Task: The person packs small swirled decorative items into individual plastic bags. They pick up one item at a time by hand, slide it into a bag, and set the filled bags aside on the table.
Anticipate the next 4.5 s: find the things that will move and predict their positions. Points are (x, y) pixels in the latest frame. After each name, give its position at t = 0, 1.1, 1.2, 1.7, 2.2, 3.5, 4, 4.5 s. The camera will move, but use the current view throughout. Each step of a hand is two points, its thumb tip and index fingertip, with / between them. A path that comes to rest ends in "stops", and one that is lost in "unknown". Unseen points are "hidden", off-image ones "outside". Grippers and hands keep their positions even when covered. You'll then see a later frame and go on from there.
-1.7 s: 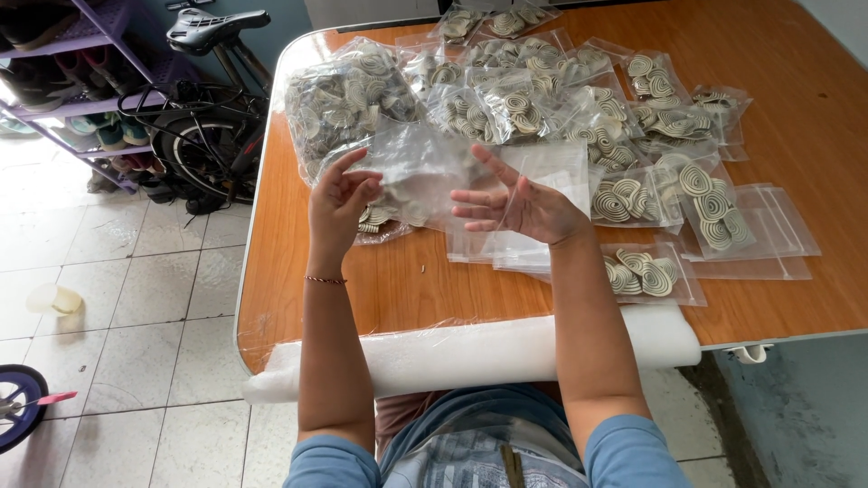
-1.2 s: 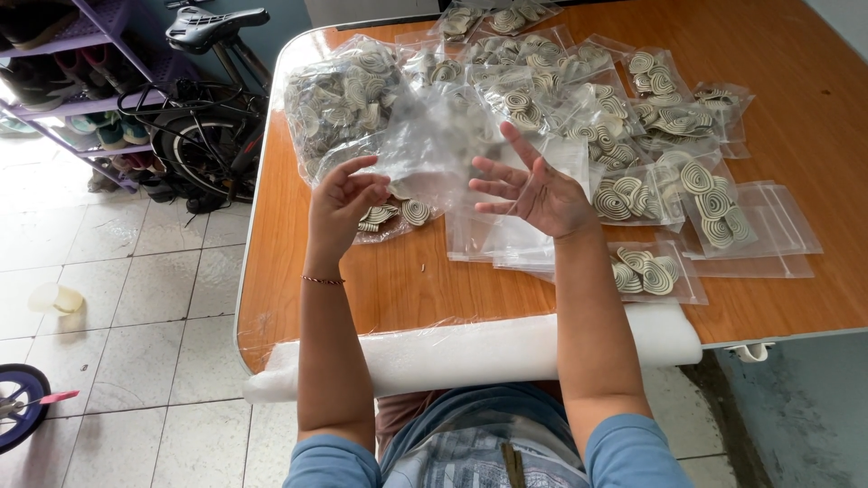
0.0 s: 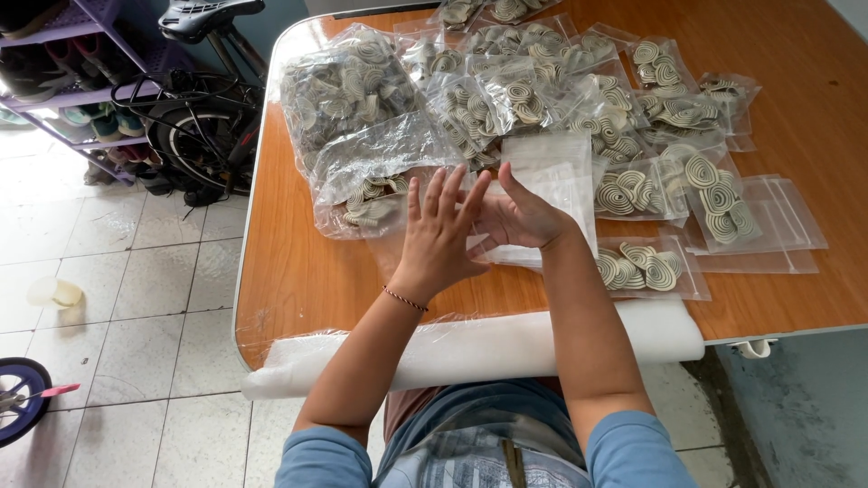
clear plastic zip bag: (427, 237) (352, 206) (352, 209) (330, 194) (315, 189) (354, 207) (361, 204) (326, 193)
striped swirl chip: hidden (413, 205) (412, 204) (415, 206) (417, 210) (461, 165) (419, 200) hidden
left hand: (481, 273)/(485, 177) (298, 238)/(256, 131) (289, 237)/(257, 132) (256, 222)/(208, 157) (357, 216)/(180, 228) (429, 234)/(394, 141) (435, 236)/(408, 145) (382, 230)/(237, 137)
right hand: (508, 156)/(438, 207) (423, 234)/(415, 213) (424, 234)/(417, 216) (420, 231)/(415, 205) (419, 229)/(420, 212) (462, 171)/(471, 159) (437, 190)/(434, 188) (470, 161)/(456, 171)

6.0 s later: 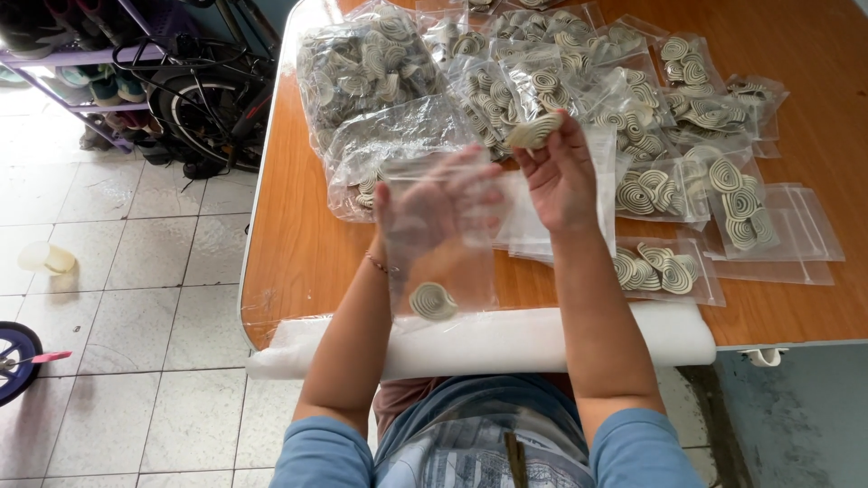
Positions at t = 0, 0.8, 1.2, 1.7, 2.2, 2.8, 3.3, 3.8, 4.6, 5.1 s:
clear plastic zip bag: (438, 241) (423, 229) (407, 193) (471, 122) (398, 98) (362, 83) (343, 82) (345, 75) (370, 85) (446, 162)
striped swirl chip: (431, 301) (433, 287) (417, 260) (438, 191) (404, 169) (378, 158) (370, 157) (368, 154) (380, 162) (404, 204)
striped swirl chip: (534, 130) (465, 277) (444, 251) (468, 200) (433, 168) (407, 153) (398, 150) (396, 148) (409, 160) (425, 220)
striped swirl chip: hidden hidden hidden hidden hidden hidden hidden hidden (432, 201) (569, 103)
left hand: (370, 185)/(473, 142) (343, 184)/(434, 119) (314, 173)/(400, 115) (460, 207)/(450, 155) (416, 172)/(407, 151) (389, 150)/(373, 136) (380, 147)/(365, 134) (380, 146)/(363, 134) (395, 156)/(381, 140) (418, 217)/(423, 194)
right hand: (552, 139)/(552, 115) (517, 163)/(486, 160) (450, 231)/(440, 219) (461, 186)/(455, 169) (473, 172)/(468, 158) (421, 219)/(418, 198) (405, 175)/(419, 171) (404, 166)/(413, 171) (444, 208)/(433, 183) (576, 116)/(582, 95)

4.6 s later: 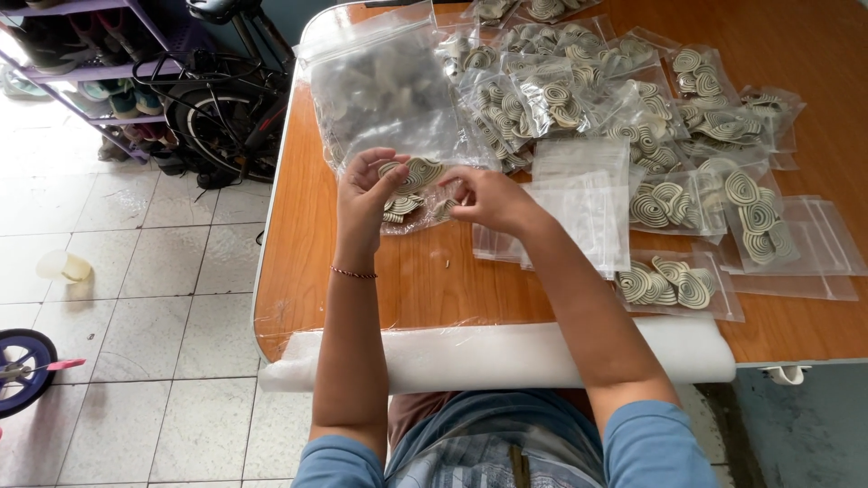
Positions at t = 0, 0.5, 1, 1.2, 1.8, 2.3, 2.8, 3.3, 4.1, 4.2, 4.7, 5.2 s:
clear plastic zip bag: (384, 98) (458, 172) (465, 175) (465, 175) (462, 177) (453, 154) (470, 142) (460, 101) (451, 110) (453, 114) (421, 116) (339, 101)
striped swirl chip: (393, 172) (417, 214) (420, 217) (421, 219) (420, 214) (400, 179) (418, 183) (421, 180) (426, 174) (428, 180) hidden hidden
striped swirl chip: (422, 171) (437, 229) (440, 233) (441, 235) (439, 229) (411, 203) (429, 192) (438, 167) (428, 192) (430, 199) (412, 196) (393, 194)
striped swirl chip: (443, 210) (581, 114) (531, 148) (515, 161) (491, 197) (483, 193) (487, 179) (449, 172) (462, 184) (464, 189) (450, 183) (390, 158)
left hand: (408, 167)/(394, 151) (430, 226)/(435, 203) (437, 238)/(440, 212) (439, 238)/(443, 215) (437, 231)/(439, 208) (411, 182)/(376, 137) (434, 202)/(416, 150) (439, 169)/(438, 169) (439, 186)/(427, 168) (444, 191)/(432, 168) (439, 187)/(420, 176) (378, 167)/(361, 158)
right hand: (455, 217)/(445, 193) (588, 127)/(594, 106) (542, 142)/(541, 125) (527, 154)/(529, 135) (518, 167)/(517, 162) (536, 152)/(529, 168) (552, 136)/(542, 150) (475, 165)/(465, 153) (481, 169)/(495, 164) (479, 172)/(499, 169) (472, 171)/(467, 164) (450, 197)/(441, 182)

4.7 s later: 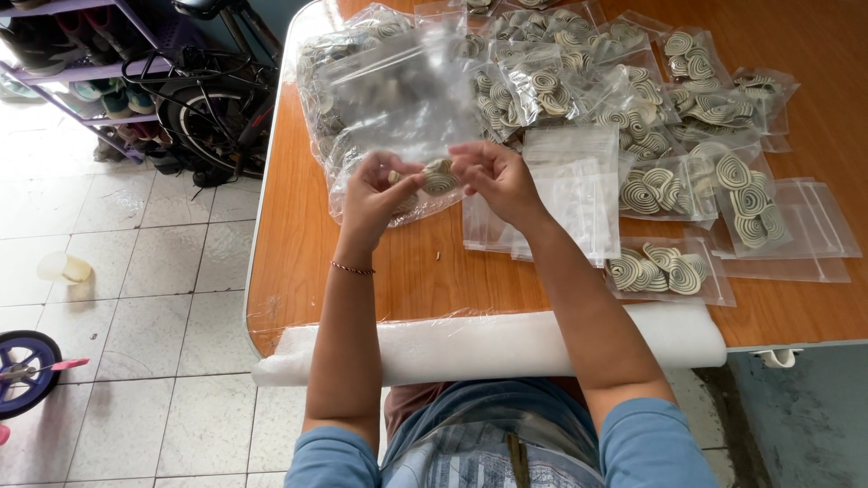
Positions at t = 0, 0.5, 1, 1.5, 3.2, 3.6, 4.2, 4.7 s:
clear plastic zip bag: (404, 108) (321, 96) (328, 101) (327, 102) (331, 105) (331, 104) (359, 108) (423, 169)
striped swirl chip: (398, 190) (380, 188) (362, 186) (361, 186) (366, 189) (366, 188) (391, 207) (411, 223)
striped swirl chip: (437, 176) (375, 152) (379, 156) (377, 156) (381, 158) (381, 159) (393, 173) (419, 215)
striped swirl chip: hidden hidden hidden (419, 183) (422, 189) (423, 190) (437, 188) (484, 155)
left hand: (424, 180)/(405, 170) (363, 161)/(346, 153) (366, 166)/(351, 146) (366, 167)/(352, 146) (369, 167)/(356, 146) (370, 167)/(357, 146) (383, 180)/(373, 150) (403, 218)/(417, 198)
right hand: (459, 163)/(454, 156) (440, 190)/(431, 175) (433, 189)/(441, 177) (423, 204)/(435, 179) (429, 196)/(431, 184) (436, 193)/(434, 187) (423, 190)/(426, 184) (501, 147)/(498, 133)

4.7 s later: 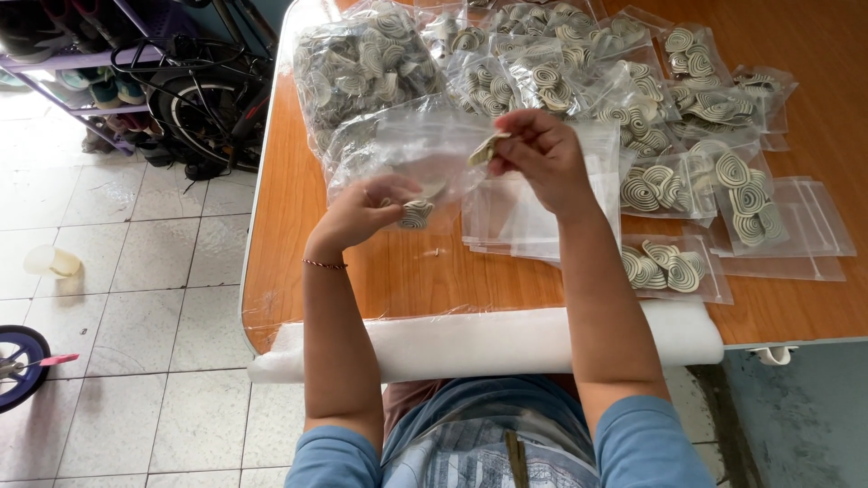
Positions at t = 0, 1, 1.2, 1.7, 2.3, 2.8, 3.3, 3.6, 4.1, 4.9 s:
clear plastic zip bag: (423, 163) (428, 177) (428, 177) (443, 157) (372, 96) (382, 100) (429, 137) (431, 154) (429, 153) (433, 166)
striped swirl chip: (411, 217) (413, 226) (413, 228) (407, 215) (382, 171) (388, 175) hidden hidden hidden hidden
striped swirl chip: (419, 209) (421, 218) (421, 220) (419, 207) (390, 157) (397, 163) (407, 186) (412, 196) (411, 198) (418, 212)
striped swirl chip: (486, 149) (464, 149) (462, 171) (446, 210) (412, 145) (420, 151) (433, 177) (439, 191) (438, 193) (449, 209)
striped swirl chip: hidden hidden hidden hidden (427, 189) (427, 191) (537, 101) (507, 122) (508, 119) (478, 144)
left hand: (403, 212)/(417, 191) (406, 224)/(424, 206) (405, 225)/(424, 208) (410, 204)/(415, 170) (372, 160)/(361, 137) (381, 165)/(373, 143) (406, 189)/(404, 169) (407, 198)/(408, 179) (406, 199)/(408, 180) (418, 207)/(420, 192)
right hand: (502, 141)/(499, 127) (489, 145)/(487, 136) (490, 147)/(489, 143) (503, 132)/(504, 119) (431, 200)/(426, 186) (435, 201)/(439, 193) (525, 118)/(536, 118) (511, 132)/(514, 129) (515, 130)/(513, 132) (499, 147)/(501, 144)

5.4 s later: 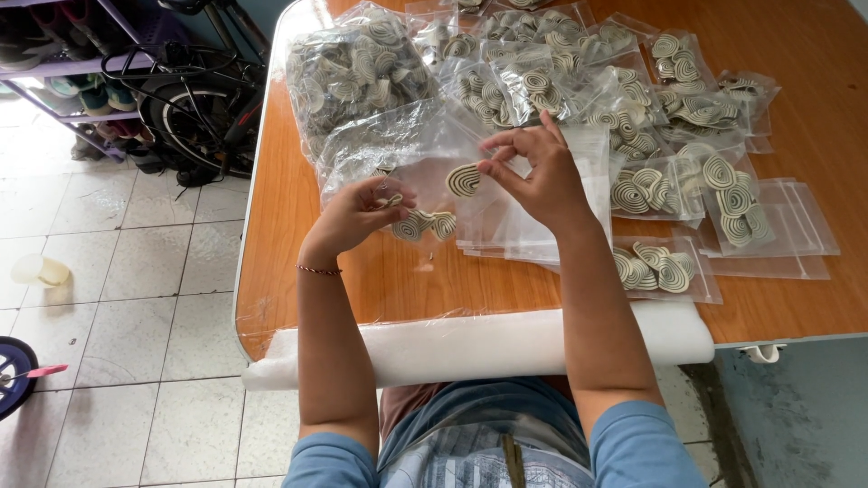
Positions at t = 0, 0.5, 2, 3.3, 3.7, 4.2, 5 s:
clear plastic zip bag: (434, 174) (441, 170) (324, 96) (403, 141) (435, 167) (433, 165) (439, 172)
striped swirl chip: (414, 222) (420, 225) (370, 158) (397, 192) (412, 213) (411, 211) (417, 218)
striped swirl chip: (442, 224) (448, 227) (386, 133) (424, 178) (444, 209) (444, 207) (449, 215)
striped swirl chip: (464, 179) (451, 212) (372, 122) (415, 172) (437, 201) (437, 197) (444, 205)
striped swirl chip: hidden hidden (391, 195) (474, 168) (498, 133) (494, 134) (484, 141)
left hand: (412, 216)/(414, 200) (412, 217)/(423, 198) (360, 164)/(345, 133) (393, 193)/(401, 167) (405, 214)/(421, 195) (406, 214)/(421, 196) (411, 221)/(428, 204)
right hand: (475, 165)/(482, 148) (500, 143)/(510, 109) (379, 242)/(369, 208) (481, 172)/(474, 150) (501, 140)/(506, 126) (498, 144)/(502, 131) (492, 150)/(500, 153)

